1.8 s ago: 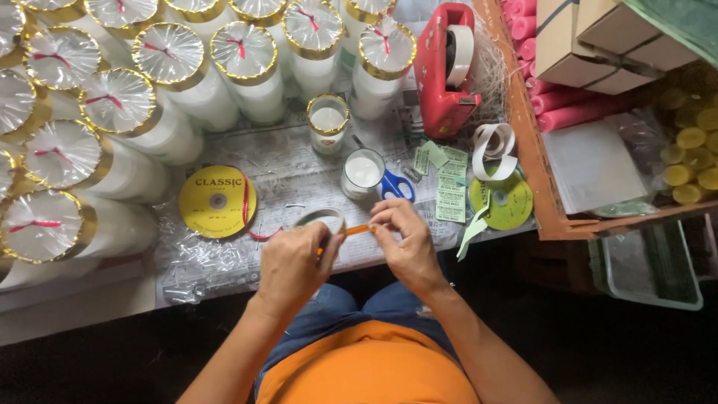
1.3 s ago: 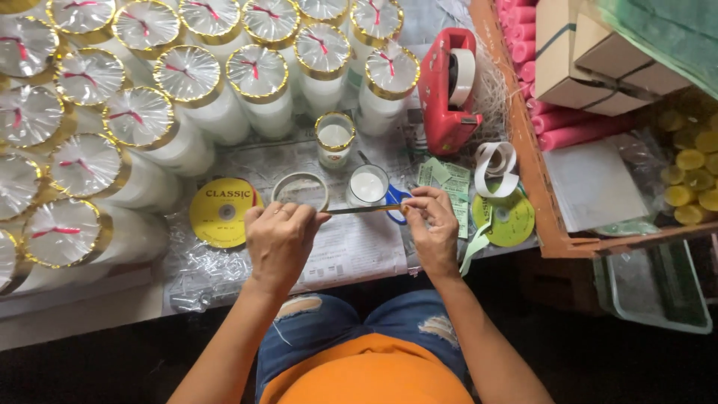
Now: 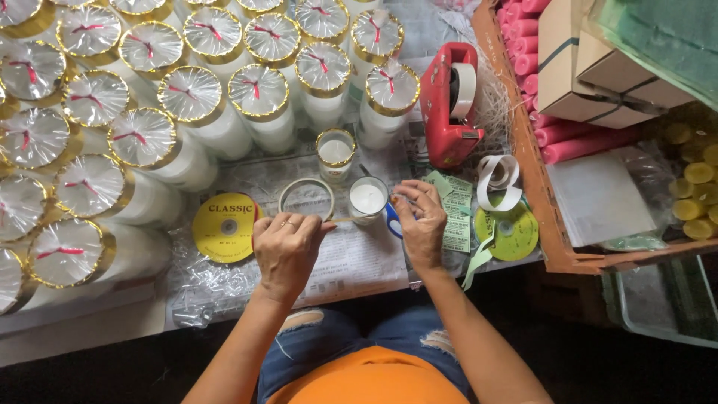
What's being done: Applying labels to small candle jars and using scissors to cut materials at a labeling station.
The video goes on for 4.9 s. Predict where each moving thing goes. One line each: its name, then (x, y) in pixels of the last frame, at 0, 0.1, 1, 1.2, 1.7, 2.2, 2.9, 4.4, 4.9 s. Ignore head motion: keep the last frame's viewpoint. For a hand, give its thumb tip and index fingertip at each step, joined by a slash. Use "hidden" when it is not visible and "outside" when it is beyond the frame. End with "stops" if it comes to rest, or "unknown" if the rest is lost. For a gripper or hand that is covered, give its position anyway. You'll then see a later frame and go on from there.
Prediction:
gold tape roll: (306, 202) (307, 203) (310, 205) (321, 201) (322, 199) (321, 224) (316, 198) (312, 195) (320, 197)
small glass candle jar: (368, 200) (368, 200) (368, 210) (371, 215) (368, 222) (372, 217) (371, 223) (368, 232) (366, 228)
left hand: (332, 220)/(316, 228) (332, 222)/(318, 229) (332, 224)/(318, 233) (336, 225)/(321, 233) (344, 217)/(325, 222) (357, 233)/(339, 242) (334, 218)/(319, 221) (333, 217)/(322, 220) (340, 217)/(329, 218)
right hand: (395, 196)/(396, 188) (394, 195)/(403, 184) (349, 233)/(375, 188) (358, 241)/(379, 189) (365, 247)/(369, 201) (354, 244)/(388, 198) (357, 251)/(378, 199) (364, 261)/(359, 212) (356, 250)/(387, 200)

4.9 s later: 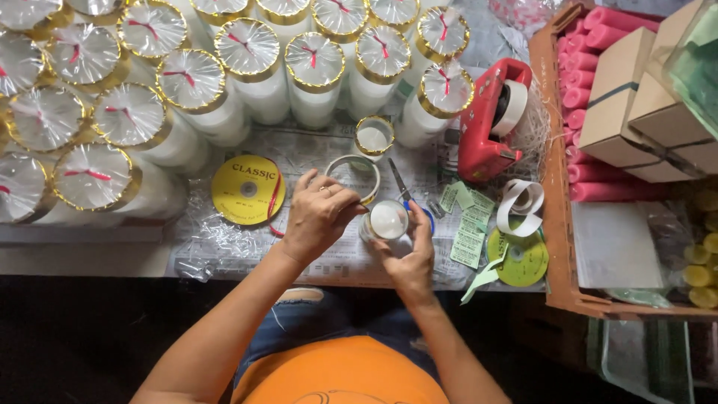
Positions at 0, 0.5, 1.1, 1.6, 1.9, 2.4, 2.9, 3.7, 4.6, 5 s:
gold tape roll: (352, 181) (343, 221) (347, 170) (354, 186) (346, 215) (333, 176) (345, 194) (318, 212) (329, 169) (318, 184)
small glass candle jar: (386, 222) (391, 220) (387, 228) (387, 226) (396, 225) (394, 234) (378, 236) (370, 208) (367, 209) (357, 215)
left hand: (367, 205)/(356, 203) (376, 238)/(360, 244) (359, 198)/(350, 196) (368, 210)/(359, 208) (375, 237)/(362, 241) (346, 209)/(333, 206) (354, 217)/(349, 217) (354, 227)/(345, 229) (346, 196)/(331, 194) (338, 205)/(329, 210)
right hand: (372, 241)/(415, 200) (375, 241)/(407, 194) (375, 254)/(388, 205) (370, 258)/(413, 208) (365, 255)/(408, 197) (373, 257)/(396, 211) (381, 264)/(381, 203) (351, 231)/(370, 178) (355, 232)/(377, 190) (413, 221)/(416, 206)

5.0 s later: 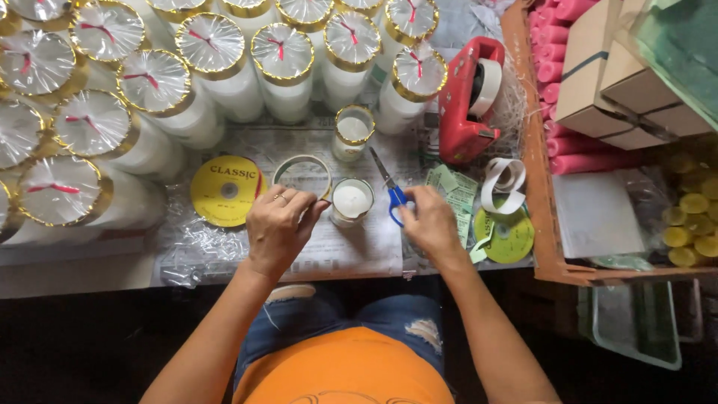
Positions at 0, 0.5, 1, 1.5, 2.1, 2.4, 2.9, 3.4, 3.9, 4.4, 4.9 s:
gold tape roll: (302, 181) (300, 190) (296, 181) (292, 181) (269, 169) (278, 172) stops
small glass candle jar: (351, 202) (351, 202) (351, 202) (351, 202) (351, 202) (351, 202) (352, 187) stops
blue-handled scissors: (394, 192) (430, 187) (340, 212) (355, 201) (373, 188) (398, 226) (384, 223) stops
left hand: (323, 200)/(314, 206) (319, 207)/(308, 215) (305, 208)/(306, 212) (304, 207)/(306, 212) (286, 191)/(286, 190) (332, 245)/(323, 201) (370, 206)/(338, 166) (360, 232)/(308, 179) (326, 234)/(290, 191) (389, 216)/(380, 216) (368, 222)/(363, 225)
right hand: (402, 210)/(403, 195) (449, 204)/(444, 169) (374, 217)/(378, 209) (338, 187)/(339, 199) (401, 197)/(396, 172) (406, 240)/(410, 228) (471, 165)/(463, 166) (494, 117)/(494, 117) (437, 174)/(434, 171) (412, 220)/(410, 227) (408, 218)/(376, 208)

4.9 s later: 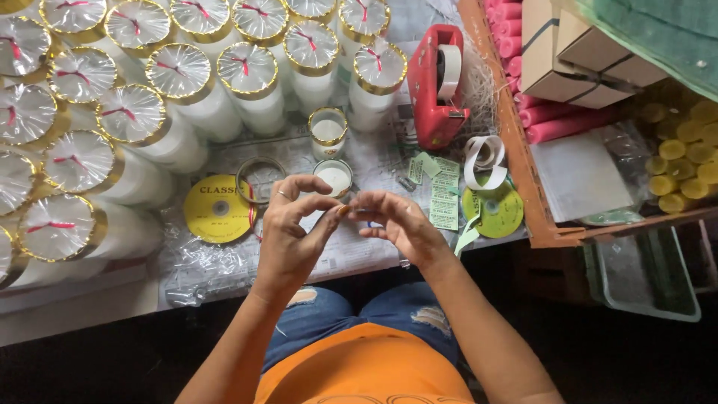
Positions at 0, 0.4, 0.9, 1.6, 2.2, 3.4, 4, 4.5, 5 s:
left hand: (344, 208)/(340, 211) (313, 202)/(307, 203) (312, 193)/(308, 192) (314, 181)/(311, 179) (320, 195)/(321, 193) (330, 193)/(323, 201) (325, 188)/(321, 196) (324, 209)/(307, 191) (310, 227)/(304, 222)
right hand: (386, 201)/(358, 199) (360, 200)/(361, 199) (355, 195)/(357, 192) (358, 181)/(359, 173) (346, 192)/(342, 192) (337, 190)/(344, 193) (424, 160)/(425, 149) (484, 101)/(483, 99) (456, 101)/(459, 106)

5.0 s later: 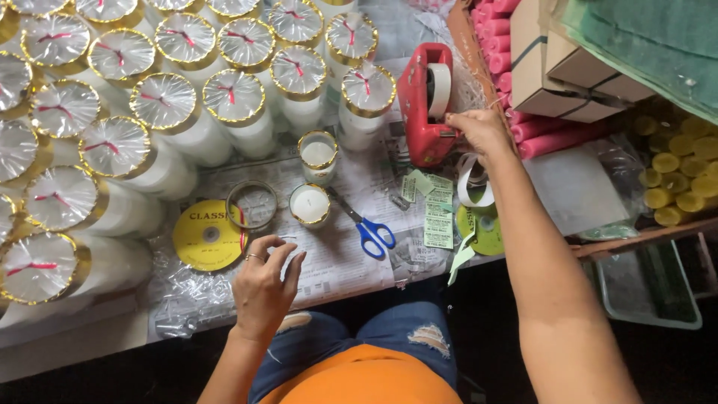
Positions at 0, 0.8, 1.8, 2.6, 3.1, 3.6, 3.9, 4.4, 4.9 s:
left hand: (300, 253)/(293, 248) (280, 254)/(274, 249) (328, 233)/(299, 187) (305, 261)/(303, 264) (300, 231)/(295, 231) (300, 217)/(295, 215) (295, 217)/(288, 212) (299, 227)/(305, 228) (307, 216)/(302, 226)
right hand: (445, 119)/(449, 124) (446, 154)/(449, 155) (338, 226)/(342, 242) (367, 252)/(333, 237) (335, 223)/(337, 221) (331, 213)/(334, 208) (333, 210)/(340, 198) (322, 227)/(315, 227) (318, 216)/(327, 221)

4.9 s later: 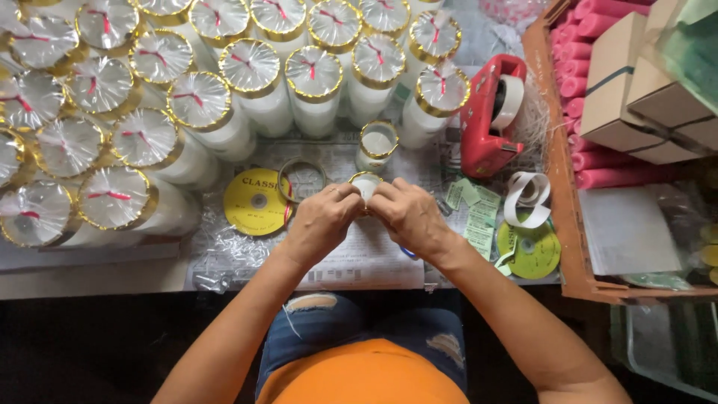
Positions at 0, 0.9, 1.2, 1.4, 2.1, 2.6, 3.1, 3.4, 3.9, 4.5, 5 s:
left hand: (360, 204)/(353, 212) (378, 237)/(321, 168) (342, 232)/(289, 176) (357, 240)/(313, 178) (370, 238)/(360, 225) (369, 240)/(367, 243) (359, 214)/(355, 212) (361, 208)/(359, 206) (355, 200)/(353, 199) (371, 202)/(374, 205) (368, 206)/(366, 212)
right hand: (371, 206)/(379, 212) (514, 132)/(513, 135) (504, 168)/(505, 171) (460, 185)/(459, 185) (377, 222)/(392, 239) (417, 247)/(382, 226) (390, 216)/(392, 215) (388, 209)/(391, 207) (397, 201)/(403, 193) (375, 207)/(376, 207) (379, 207)/(386, 212)

